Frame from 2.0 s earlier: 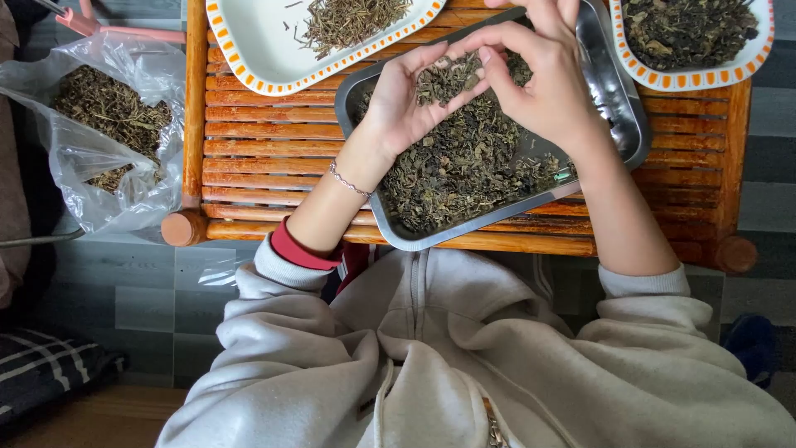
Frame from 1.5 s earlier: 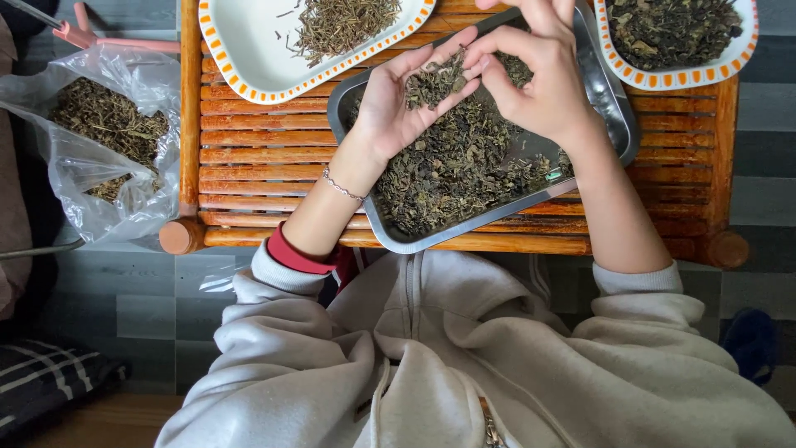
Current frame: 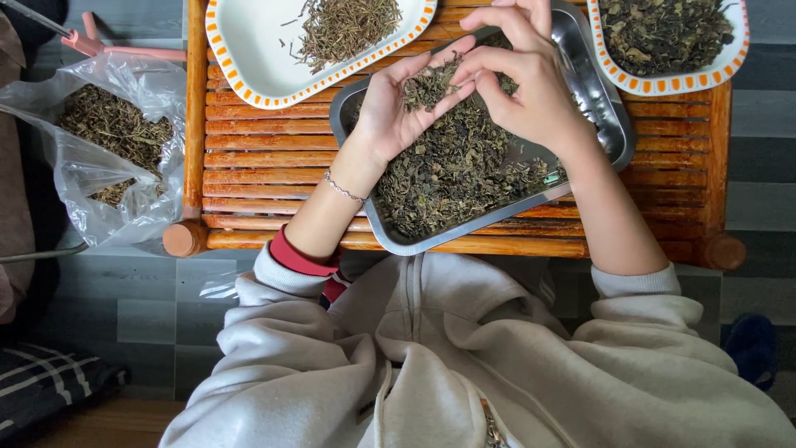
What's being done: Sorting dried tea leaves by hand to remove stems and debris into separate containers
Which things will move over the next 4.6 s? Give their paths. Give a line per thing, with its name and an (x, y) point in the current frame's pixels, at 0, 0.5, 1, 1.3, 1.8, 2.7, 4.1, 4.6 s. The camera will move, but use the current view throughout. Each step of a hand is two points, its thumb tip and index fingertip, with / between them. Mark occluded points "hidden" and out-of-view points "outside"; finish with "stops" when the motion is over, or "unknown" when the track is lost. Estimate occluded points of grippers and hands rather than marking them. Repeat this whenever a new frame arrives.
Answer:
right hand: (482, 62)/(460, 85) (480, 63)/(458, 82) (483, 57)/(460, 75) (496, 47)/(466, 59) (499, 47)/(473, 54) (490, 49)/(469, 55) (487, 54)/(470, 61) (486, 52)/(467, 61)

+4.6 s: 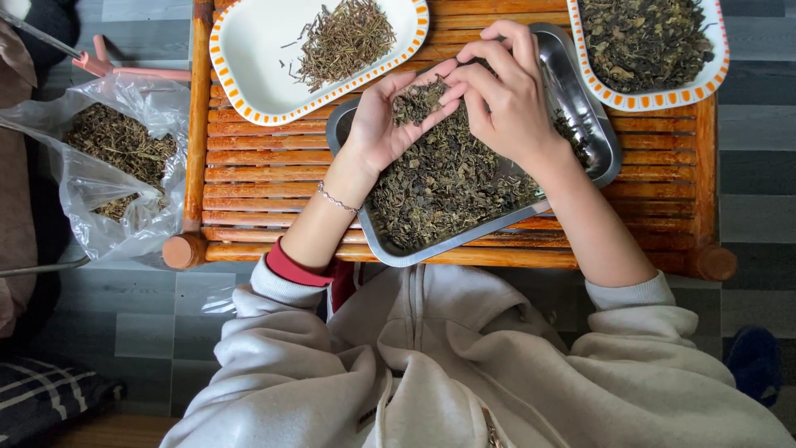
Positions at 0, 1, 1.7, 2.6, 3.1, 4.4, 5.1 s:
right hand: (472, 72)/(454, 80) (472, 75)/(457, 90) (475, 77)/(454, 87) (461, 94)/(437, 98) (454, 102)/(430, 107) (424, 129)/(421, 123) (421, 134)/(422, 128)

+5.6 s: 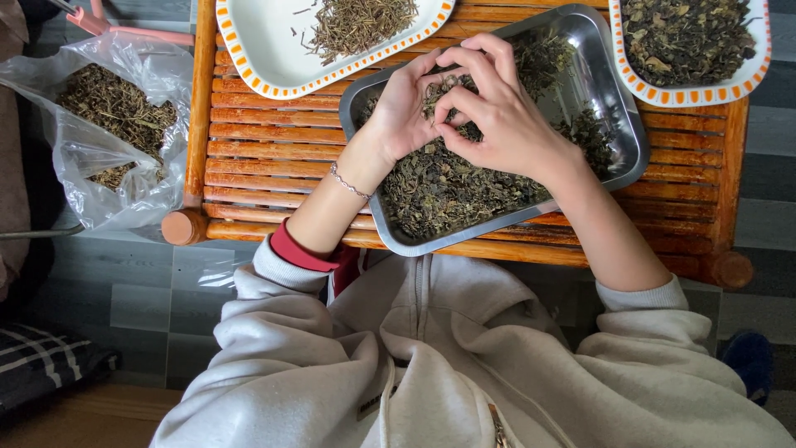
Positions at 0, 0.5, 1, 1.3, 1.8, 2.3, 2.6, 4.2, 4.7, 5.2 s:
left hand: (439, 52)/(470, 65) (437, 50)/(470, 72) (438, 52)/(482, 64) (441, 54)/(476, 54) (444, 58)/(466, 58) (439, 57)/(461, 49) (436, 48)/(482, 46) unknown
right hand: (443, 121)/(444, 116) (446, 99)/(455, 99) (476, 59)/(474, 55) (433, 11)/(431, 15) (399, 8)/(407, 18) (440, 26)/(431, 23) (517, 33)/(510, 27) (485, 82)/(493, 47) (487, 80)/(493, 45) (493, 78)/(499, 45)

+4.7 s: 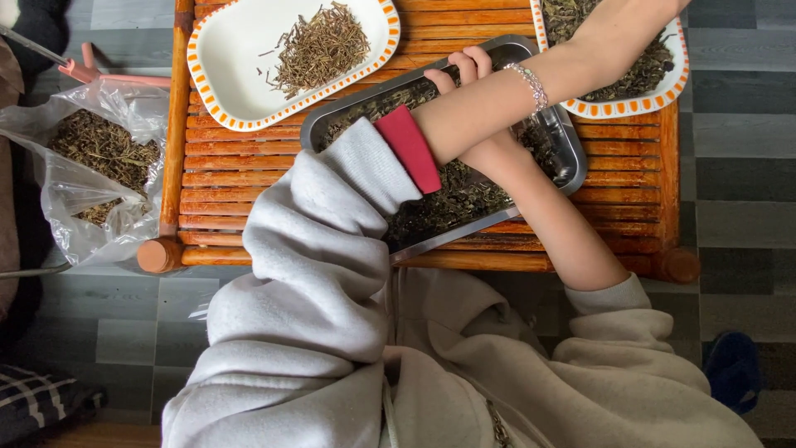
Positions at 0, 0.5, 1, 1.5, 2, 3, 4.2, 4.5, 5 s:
right hand: (428, 106)/(432, 76) (433, 105)/(435, 76) (431, 107)/(440, 81) (434, 123)/(441, 90) (442, 130)/(440, 103) (420, 192)/(419, 119) (402, 187)/(390, 172) (418, 156)/(408, 136) (418, 146)/(400, 121)

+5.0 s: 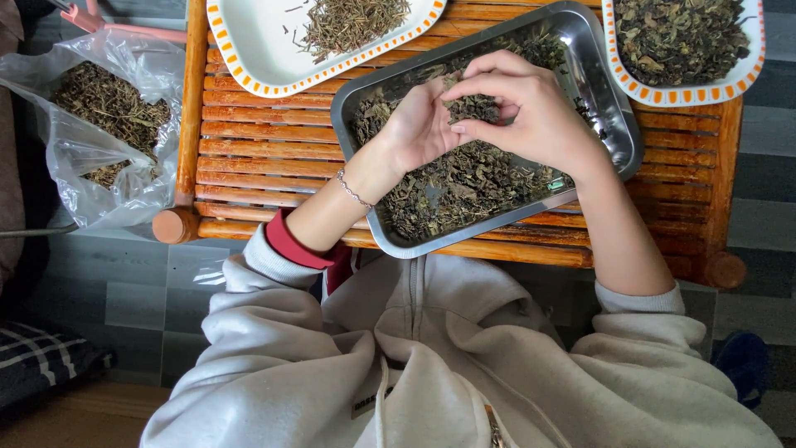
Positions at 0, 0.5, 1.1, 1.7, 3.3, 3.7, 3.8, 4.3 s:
handful of dried tea leaves: hidden (452, 101) (450, 101) (446, 98) (446, 94) (442, 90) (436, 86) (437, 69)
left hand: (453, 79)/(480, 89) (450, 71)/(491, 82) (446, 72)/(476, 82) (438, 68)/(471, 67) (436, 63)/(485, 64) (432, 61)/(478, 56) (426, 55)/(473, 45) (415, 38)/(462, 20)
right hand: (461, 128)/(446, 98) (469, 106)/(458, 82) (472, 107)/(467, 88) (474, 114)/(478, 109) unknown

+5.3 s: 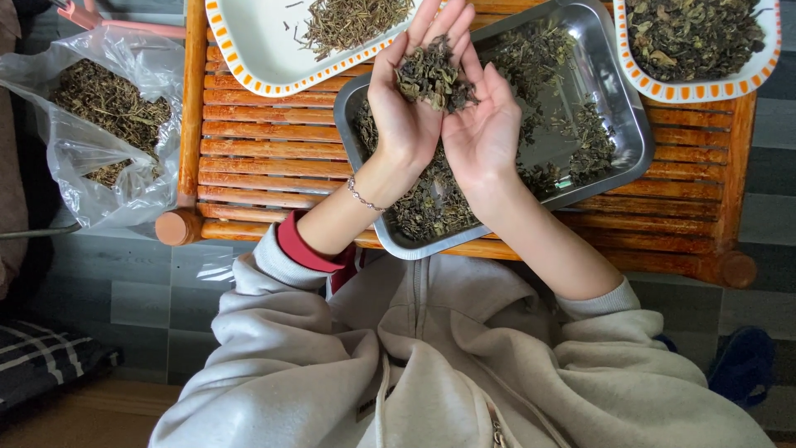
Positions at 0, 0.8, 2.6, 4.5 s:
handful of dried tea leaves: (430, 75) (419, 73) (452, 92) (453, 92)
left hand: (404, 37)/outside (391, 41)/outside (449, 53)/(495, 34) (447, 52)/(495, 36)

